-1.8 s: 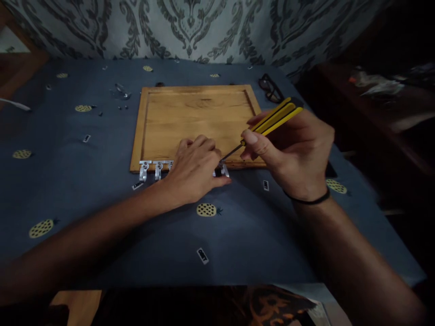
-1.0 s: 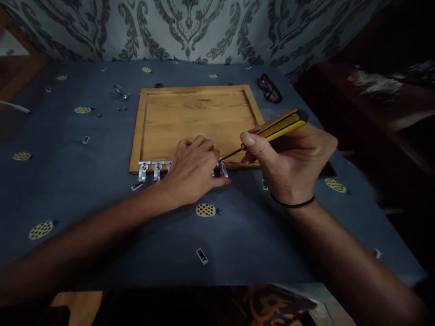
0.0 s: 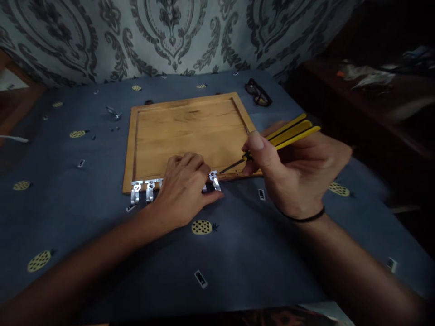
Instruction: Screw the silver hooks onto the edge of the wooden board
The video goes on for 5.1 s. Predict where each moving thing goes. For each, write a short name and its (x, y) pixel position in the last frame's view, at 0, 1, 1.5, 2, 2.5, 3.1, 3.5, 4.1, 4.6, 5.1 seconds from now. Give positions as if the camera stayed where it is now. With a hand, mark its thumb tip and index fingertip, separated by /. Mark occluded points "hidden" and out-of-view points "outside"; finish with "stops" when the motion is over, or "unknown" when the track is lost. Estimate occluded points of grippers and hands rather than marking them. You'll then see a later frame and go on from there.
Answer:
yellow and black screwdriver: (273, 143) (253, 148) (253, 150) (253, 146) (248, 150) stops
left hand: (219, 193)/(209, 177) (219, 192)/(208, 179) (219, 193)/(208, 179) (220, 193)/(208, 178) (220, 193)/(205, 177) (148, 171)/(150, 172) (181, 185)/(171, 175) (221, 193)/(202, 178) stops
right hand: (243, 131)/(248, 152) (228, 146)/(234, 159) (232, 146)/(235, 163) (233, 141)/(234, 155) (227, 146)/(232, 158) (224, 145)/(230, 158) (227, 144)/(230, 157) (228, 142)/(234, 155) stops

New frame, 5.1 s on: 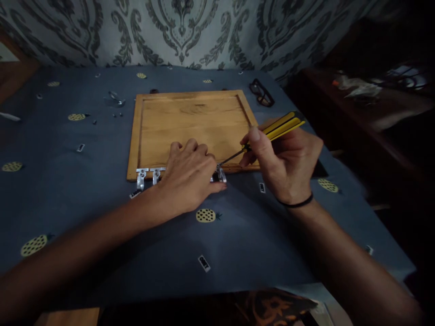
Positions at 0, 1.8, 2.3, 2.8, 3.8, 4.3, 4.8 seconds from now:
yellow and black screwdriver: (264, 137) (273, 136) (267, 138) (261, 140) (253, 146) (260, 138) (261, 138)
left hand: (224, 183)/(208, 172) (219, 235)/(219, 241) (219, 237)/(214, 244) (162, 166)/(166, 174) (100, 126)/(91, 120) (93, 128)/(95, 129) (92, 126)/(95, 126)
right hand: (245, 129)/(246, 145) (254, 138)/(247, 145) unknown

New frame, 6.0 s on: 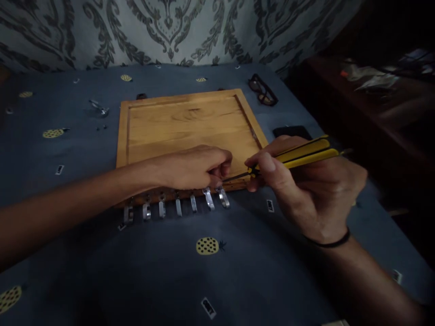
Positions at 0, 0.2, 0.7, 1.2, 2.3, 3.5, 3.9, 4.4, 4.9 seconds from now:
yellow and black screwdriver: (285, 159) (285, 160) (285, 160) (283, 160) (281, 165) (279, 164) (281, 165) (279, 165) (303, 169)
left hand: (214, 181)/(223, 180) (214, 183)/(225, 182) (217, 187)/(217, 187) (219, 188)/(219, 187) (217, 178)/(210, 181) (226, 206)/(208, 186) (225, 210)/(204, 186) (227, 206)/(209, 187) (224, 204)/(210, 193)
right hand: (255, 158)/(254, 180) (252, 157)/(251, 177) (255, 155)/(254, 182) (254, 155)/(251, 181) (257, 159)/(256, 170) (255, 157)/(252, 171) (256, 157)/(254, 170) (254, 159)/(252, 171) (273, 157)/(261, 171)

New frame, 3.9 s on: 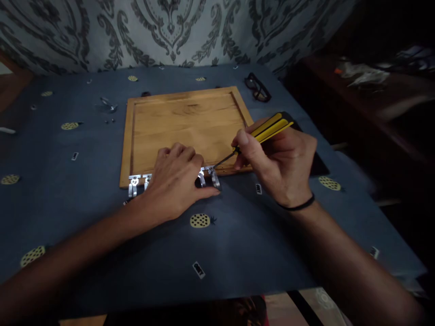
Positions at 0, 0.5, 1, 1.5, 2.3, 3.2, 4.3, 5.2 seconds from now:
yellow and black screwdriver: (255, 139) (252, 138) (265, 136) (253, 146) (257, 143) (251, 145) (252, 145) (240, 140)
left hand: (217, 190)/(200, 170) (219, 187)/(204, 171) (217, 185)/(205, 176) (217, 184)/(205, 178) (217, 184)/(205, 178) stops
right hand: (235, 133)/(236, 146) (232, 133)/(235, 148) (244, 129)/(239, 144) (234, 139)/(230, 154) (240, 135)/(233, 150) (234, 139)/(229, 152) (233, 139)/(231, 151) (239, 139)/(227, 126)

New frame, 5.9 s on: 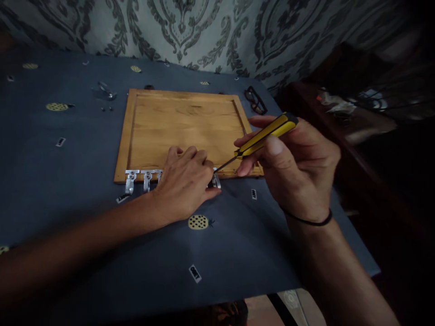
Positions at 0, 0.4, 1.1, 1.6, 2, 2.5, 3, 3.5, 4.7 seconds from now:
yellow and black screwdriver: (258, 143) (261, 146) (258, 145) (259, 147) (261, 151) (278, 141) (266, 143) (259, 144) (275, 143)
right hand: (265, 139)/(253, 122) (253, 149)/(265, 139) (261, 142)/(261, 120) (261, 144)/(256, 125) (255, 149)/(257, 136) (282, 132)/(273, 126) (267, 136)/(264, 129) (261, 142)/(255, 128) (262, 140)/(270, 142)

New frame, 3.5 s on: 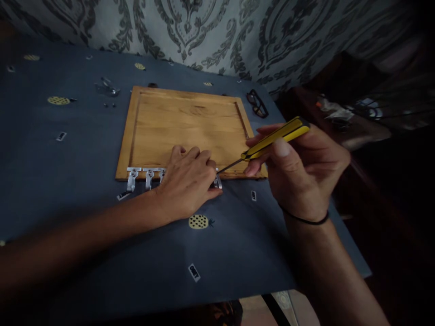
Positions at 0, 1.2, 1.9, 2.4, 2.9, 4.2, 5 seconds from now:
yellow and black screwdriver: (265, 146) (281, 145) (265, 149) (264, 151) (281, 146) (265, 150) (267, 147)
right hand: (267, 144)/(262, 130) (270, 141)/(276, 144) (259, 148)/(260, 135) (259, 151)/(255, 142) (276, 144)/(272, 137) (242, 153)/(256, 152) (247, 147)/(257, 151)

